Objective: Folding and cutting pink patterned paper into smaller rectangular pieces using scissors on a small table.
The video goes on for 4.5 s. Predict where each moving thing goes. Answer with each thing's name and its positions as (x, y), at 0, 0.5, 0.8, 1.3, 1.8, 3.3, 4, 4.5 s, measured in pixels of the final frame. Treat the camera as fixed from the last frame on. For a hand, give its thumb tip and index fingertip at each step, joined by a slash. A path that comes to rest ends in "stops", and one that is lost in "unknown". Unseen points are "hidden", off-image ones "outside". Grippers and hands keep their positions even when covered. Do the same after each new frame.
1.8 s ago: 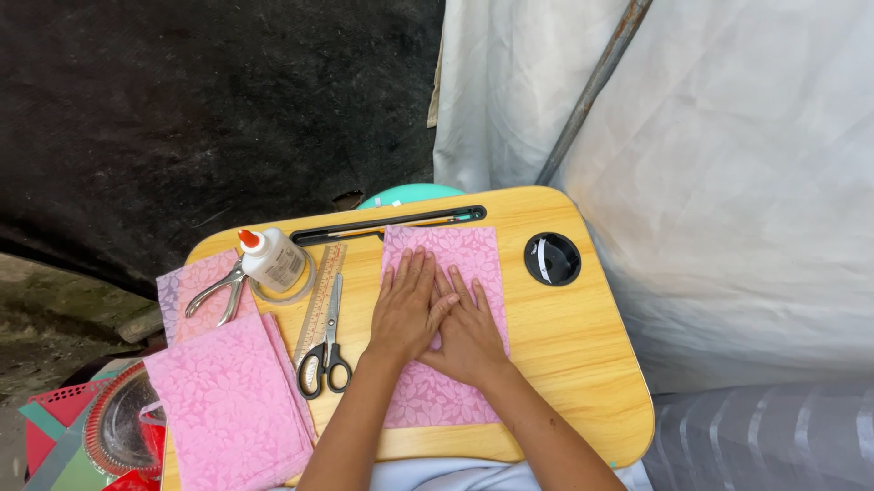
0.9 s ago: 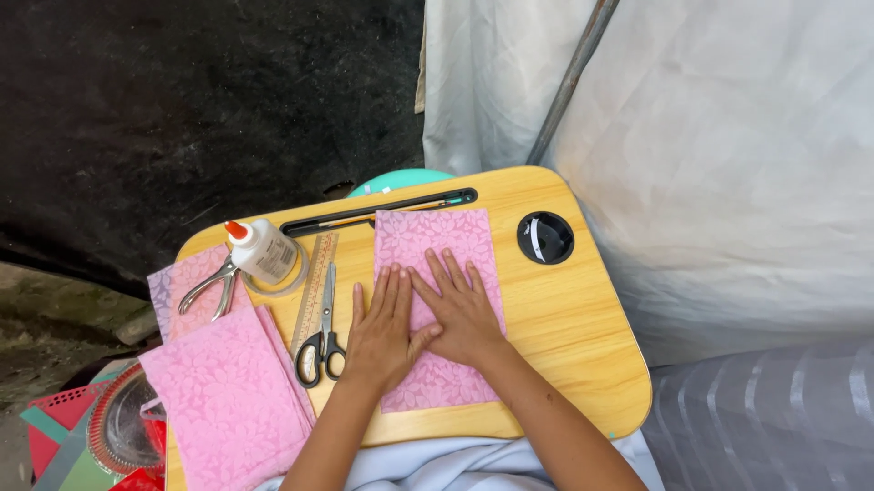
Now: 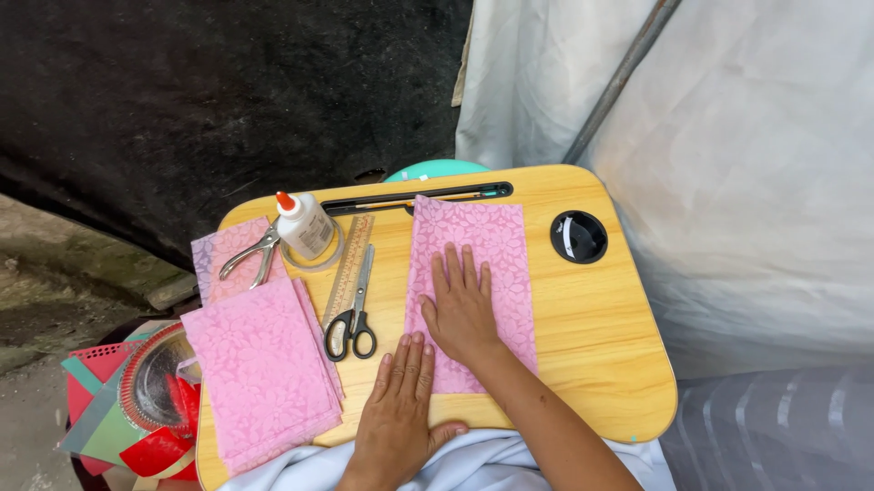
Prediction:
black-handled scissors: (358, 304) (356, 302) (371, 304) (373, 444) (385, 440) (387, 418) (390, 406) (389, 405)
left hand: (471, 426)/(426, 348) (360, 332)/(350, 322) (365, 347)/(356, 318) (373, 490)/(350, 447) outside/(359, 448) (386, 458)/(378, 453) (391, 448)/(382, 439) (386, 448)/(380, 439)
right hand: (424, 299)/(438, 256) (420, 302)/(422, 262) (421, 302)/(420, 262) unknown

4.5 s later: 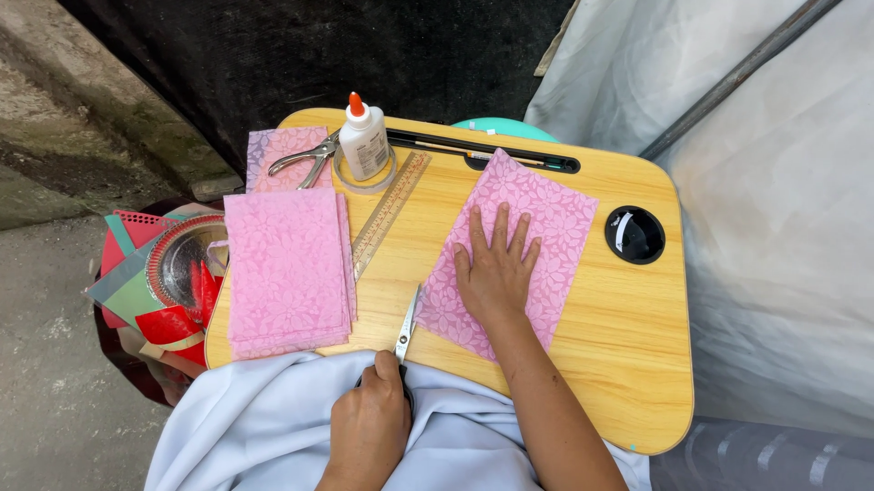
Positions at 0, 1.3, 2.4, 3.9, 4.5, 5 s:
black-handled scissors: (402, 346) (414, 315) (410, 317) (417, 305) (420, 299) (426, 289)
left hand: (388, 385)/(385, 375) (404, 356)/(401, 342) (396, 343)/(393, 341) (403, 334)/(403, 331) (407, 331)/(410, 326) (408, 323)/(414, 316)

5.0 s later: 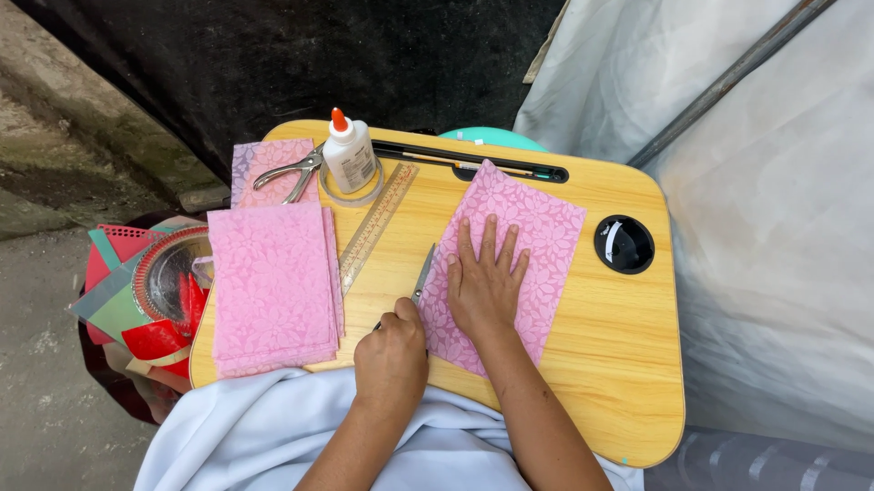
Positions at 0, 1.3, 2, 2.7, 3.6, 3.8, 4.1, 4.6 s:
black-handled scissors: (415, 299) (426, 279) (429, 272) (434, 260) (409, 358) (412, 374) (394, 361) (423, 311)
left hand: (398, 333)/(404, 326) (409, 315)/(415, 305) (411, 299)/(413, 294) (412, 286)/(414, 277) (389, 408)/(383, 368) (381, 433)/(378, 388) (368, 418)/(368, 376) (406, 338)/(413, 334)
right hand: (453, 258)/(468, 223) (456, 256)/(469, 222) (456, 257)/(471, 222) (455, 256)/(473, 222) (431, 271)/(477, 222) (426, 278)/(478, 222) (449, 262)/(475, 223) (461, 259)/(477, 224)

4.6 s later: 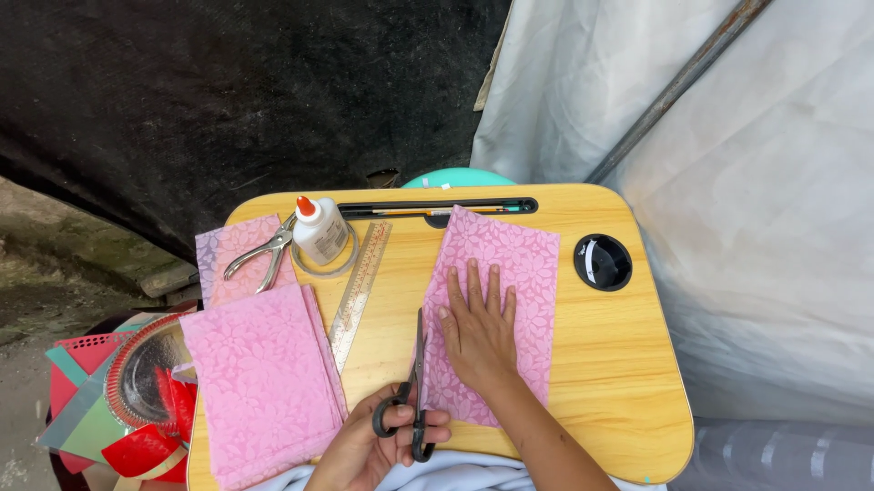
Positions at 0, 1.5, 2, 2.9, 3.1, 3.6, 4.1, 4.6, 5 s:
black-handled scissors: (417, 375) (430, 320) (431, 323) (430, 315) (428, 308) (422, 310) (410, 346) (383, 326) (392, 325)
left hand: (405, 410)/(411, 401) (418, 346)/(428, 336) (429, 361)/(431, 341) (426, 349)/(428, 329) (422, 339)/(425, 325) (407, 332)/(418, 329) (395, 373)/(407, 363) (374, 379)/(363, 332) (381, 367)/(375, 325)
right hand: (444, 311)/(454, 271) (448, 309)/(462, 270) (449, 308)/(465, 267) (451, 309)/(464, 268) (449, 308)/(464, 268) (448, 310)/(462, 269) (447, 292)/(451, 256) (448, 294)/(450, 245) (441, 285)/(444, 244)

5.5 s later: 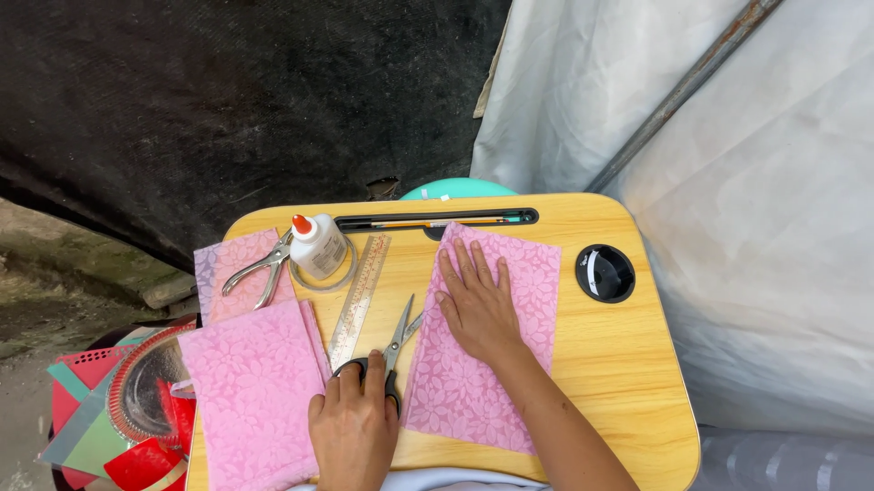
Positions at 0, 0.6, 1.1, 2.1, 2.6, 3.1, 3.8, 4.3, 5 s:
black-handled scissors: (392, 353) (383, 386) (410, 315) (437, 301) (473, 320) (480, 327) (384, 293) (383, 290) (379, 302)
left hand: (383, 397)/(373, 351) (373, 436)/(365, 385) (399, 343)/(389, 315) (441, 347)/(424, 297) (463, 362)/(458, 312) (468, 364)/(464, 316) (378, 331)/(373, 311) (388, 314)/(387, 310) (444, 286)/(430, 279)
right hand: (440, 293)/(445, 253) (440, 294)/(445, 253) (442, 292)/(447, 251) (444, 299)/(450, 255) (456, 253)/(456, 248) (443, 274)/(448, 245) (424, 317)/(451, 244) (423, 323)/(453, 245) (438, 318)/(458, 243)

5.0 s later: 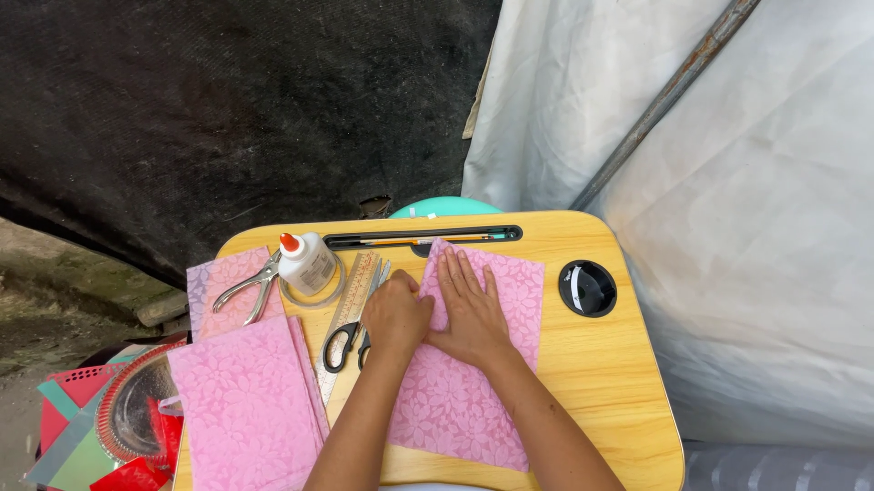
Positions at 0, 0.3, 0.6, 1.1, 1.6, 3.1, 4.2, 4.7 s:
folded pink patterned paper sheet: (468, 356) (464, 356) (465, 356) (469, 357) (473, 377) (475, 377) (487, 382) (490, 378)
left hand: (428, 301)/(414, 295) (426, 296)/(420, 298) (413, 325)/(400, 306) (410, 352)/(404, 338) (412, 374)/(406, 366) (414, 372)/(414, 331) (437, 403)/(442, 360) (357, 376)/(348, 351)
right hand: (422, 333)/(441, 259) (424, 335)/(446, 254) (430, 330)/(442, 257) (428, 308)/(440, 264) (427, 327)/(441, 281) (432, 270)/(438, 261) (447, 274)/(444, 273) (468, 267)/(461, 266)

